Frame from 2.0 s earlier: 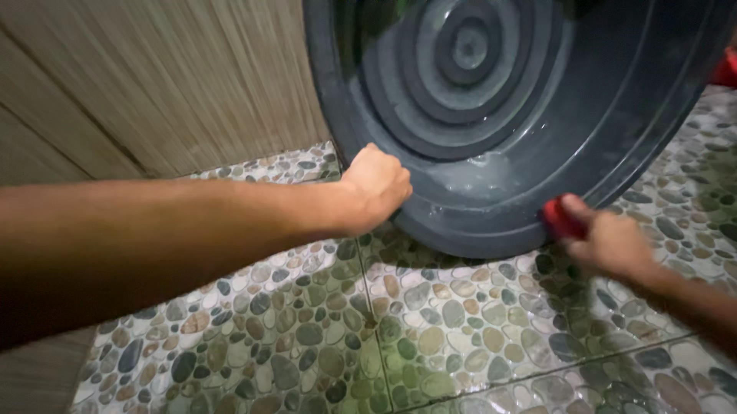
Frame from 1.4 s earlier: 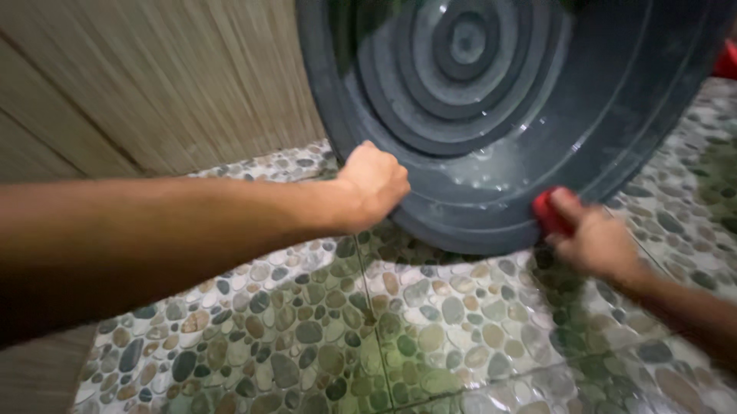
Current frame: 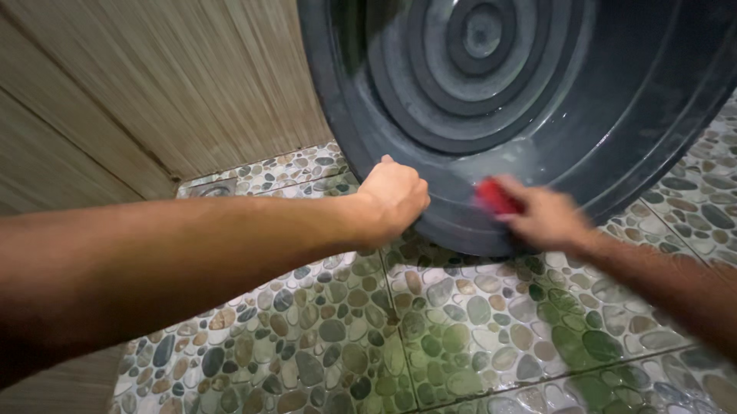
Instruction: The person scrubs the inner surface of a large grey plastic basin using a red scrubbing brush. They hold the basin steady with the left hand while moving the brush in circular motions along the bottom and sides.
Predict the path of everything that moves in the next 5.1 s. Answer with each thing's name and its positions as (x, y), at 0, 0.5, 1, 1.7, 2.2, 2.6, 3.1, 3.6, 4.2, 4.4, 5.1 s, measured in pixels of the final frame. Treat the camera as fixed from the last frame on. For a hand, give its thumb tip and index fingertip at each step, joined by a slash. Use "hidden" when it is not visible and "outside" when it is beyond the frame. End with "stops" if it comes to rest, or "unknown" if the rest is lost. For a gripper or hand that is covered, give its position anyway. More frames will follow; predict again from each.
red scrubbing brush: (499, 200) (522, 198) (488, 203) (559, 200) (516, 212) (572, 203) (550, 201) (592, 202) (561, 224) (521, 231) (593, 205)
left hand: (376, 224)/(395, 210) (390, 217)/(401, 210) (380, 222)/(395, 213) (405, 209)/(407, 210) (392, 213)/(399, 214) (443, 250)/(450, 227) (422, 241)/(431, 225) (394, 221)/(396, 215) (387, 212)/(386, 211) (380, 210)/(381, 206) (394, 213)/(393, 213)
right hand: (503, 220)/(501, 177) (526, 220)/(516, 174) (498, 223)/(497, 181) (550, 221)/(548, 172) (518, 232)/(513, 188) (569, 227)/(568, 178) (550, 224)/(557, 173) (598, 237)/(580, 186) (567, 253)/(557, 201) (533, 258)/(527, 212) (592, 239)/(593, 201)

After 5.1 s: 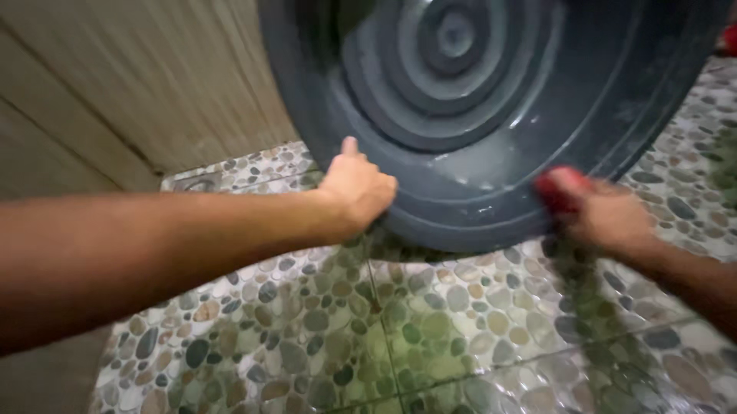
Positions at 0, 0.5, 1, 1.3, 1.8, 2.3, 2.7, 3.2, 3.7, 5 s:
large grey plastic basin: (478, 92) (469, 85) (463, 86) (466, 87) (455, 89) (447, 91) (442, 102) (442, 107) (447, 107) (431, 104)
red scrubbing brush: (558, 193) (486, 194) (474, 189) (457, 196) (417, 188) (444, 171) (451, 165) (442, 173) (431, 177) (438, 166)
left hand: (368, 204)/(368, 205) (375, 204)/(375, 205) (369, 207)/(375, 204) (374, 209)/(378, 208) (374, 213)/(376, 207) (378, 211)/(382, 204) (388, 209)/(388, 204) (392, 219)/(391, 215) (381, 219)/(383, 210) (378, 222)/(380, 213)
right hand: (558, 226)/(559, 189) (498, 213)/(486, 170) (481, 206)/(475, 164) (460, 212)/(458, 166) (423, 206)/(423, 164) (454, 187)/(448, 149) (453, 177)/(462, 154) (442, 188)/(440, 160) (433, 192)/(430, 155) (449, 181)/(437, 145)

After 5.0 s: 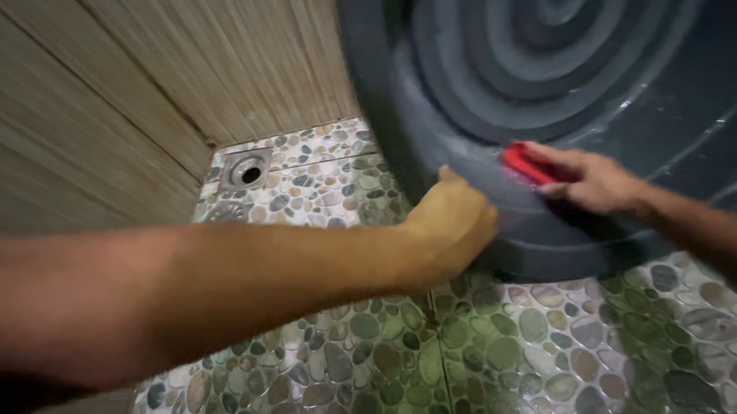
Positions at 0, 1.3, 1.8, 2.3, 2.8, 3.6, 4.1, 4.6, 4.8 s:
large grey plastic basin: (558, 94) (639, 95) (640, 84) (638, 79) (630, 82) (636, 89) (631, 99) (627, 98) (634, 98)
red scrubbing brush: (532, 168) (658, 216) (711, 226) (715, 220) (642, 231) (539, 222) (531, 215) (531, 212) (678, 212)
left hand: (460, 239)/(462, 226) (444, 236)/(459, 229) (441, 213)/(451, 213) (435, 203)/(440, 206) (437, 217)/(444, 215) (491, 263)/(497, 250) (444, 234)/(454, 228) (445, 216)/(451, 214) (442, 220)/(450, 218)
right hand: (544, 189)/(534, 141) (654, 246)/(665, 190) (713, 263)/(702, 194) (703, 263)/(706, 185) (652, 270)/(643, 208) (559, 261)/(560, 202) (549, 240)/(551, 185) (544, 233)/(538, 181) (665, 246)/(655, 184)

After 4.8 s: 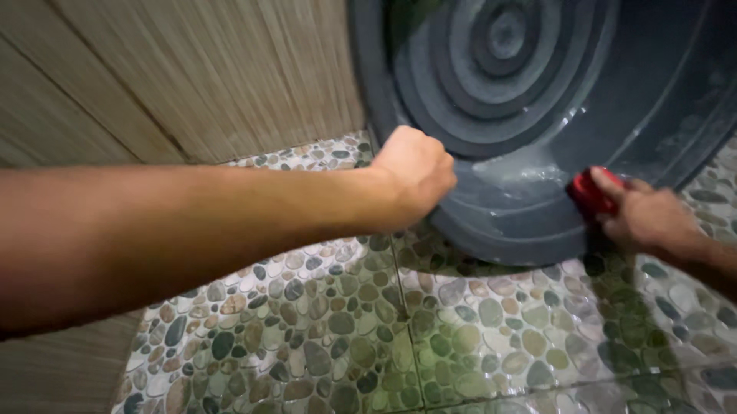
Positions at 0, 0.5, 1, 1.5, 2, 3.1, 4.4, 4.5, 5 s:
large grey plastic basin: (536, 98) (533, 89) (529, 93) (527, 104) (534, 94) (534, 92) (522, 83) (526, 87) (503, 103)
red scrubbing brush: (593, 194) (574, 190) (575, 198) (582, 207) (622, 210) (561, 228) (555, 184) (579, 182) (529, 171)
left hand: (405, 198)/(411, 198) (409, 211)/(415, 209) (413, 218)/(419, 221) (431, 256)/(440, 242) (432, 245)/(439, 229) (434, 231)/(438, 227) (419, 220)/(427, 215) (415, 225)/(427, 217) (413, 228)/(428, 212)
right hand: (586, 221)/(576, 173) (567, 220)/(567, 188) (568, 223)/(559, 168) (577, 233)/(568, 181) (626, 243)/(610, 179) (564, 258)/(554, 198) (559, 209)/(551, 168) (573, 202)/(572, 158) (523, 193)/(530, 157)

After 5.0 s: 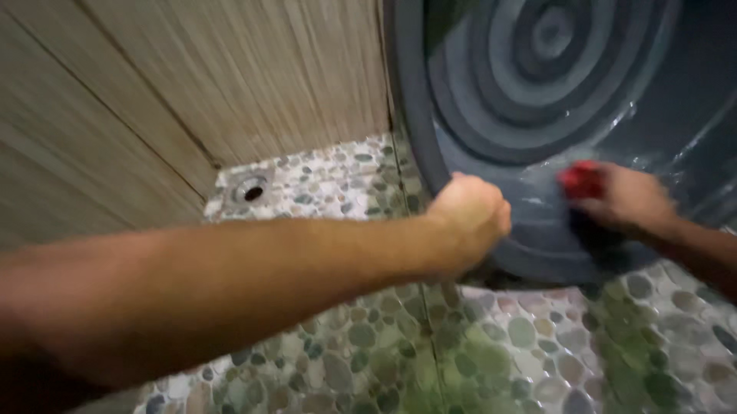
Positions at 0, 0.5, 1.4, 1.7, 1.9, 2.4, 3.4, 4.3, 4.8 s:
red scrubbing brush: (582, 182) (574, 176) (517, 188) (494, 174) (573, 183) (598, 202) (579, 171) (485, 165) (498, 187)
left hand: (453, 245)/(470, 228) (478, 236)/(485, 224) (473, 235)/(475, 226) (475, 233)/(476, 228) (461, 233)/(475, 224) (456, 240)/(462, 232) (469, 227)/(473, 226) (465, 226)/(467, 224) (455, 225)/(455, 223)
right hand: (574, 207)/(583, 166) (562, 201)/(578, 166) (527, 203)/(526, 162) (508, 190)/(508, 165) (568, 207)/(571, 168) (586, 222)/(596, 177) (574, 196)/(581, 149) (505, 196)/(502, 155) (512, 211)/(517, 170)

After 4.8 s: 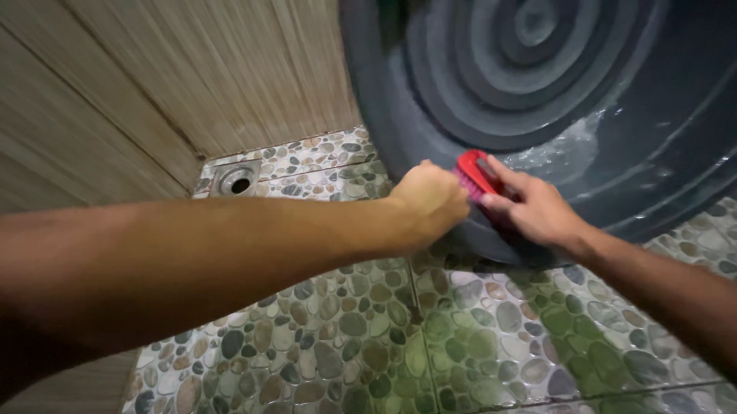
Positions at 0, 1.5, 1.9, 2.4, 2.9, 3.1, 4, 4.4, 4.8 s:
large grey plastic basin: (546, 95) (558, 99) (563, 99) (554, 101) (568, 88) (554, 94) (573, 102) (580, 84) (584, 87)
red scrubbing brush: (479, 179) (573, 191) (526, 203) (475, 189) (506, 184) (507, 196) (498, 224) (610, 230) (582, 236)
left hand: (438, 217)/(438, 215) (431, 205)/(456, 185) (392, 165)/(390, 86) (395, 172)/(379, 102) (415, 133)/(410, 93) (389, 111)/(387, 62) (395, 113)/(396, 68) (409, 109)/(406, 54) (411, 93)/(410, 44)
right hand: (493, 203)/(497, 163) (564, 219)/(575, 173) (540, 229)/(538, 180) (478, 211)/(488, 164) (505, 206)/(519, 164) (514, 217)/(523, 174) (508, 257)/(521, 207) (578, 262)/(649, 220) (534, 251)/(603, 222)

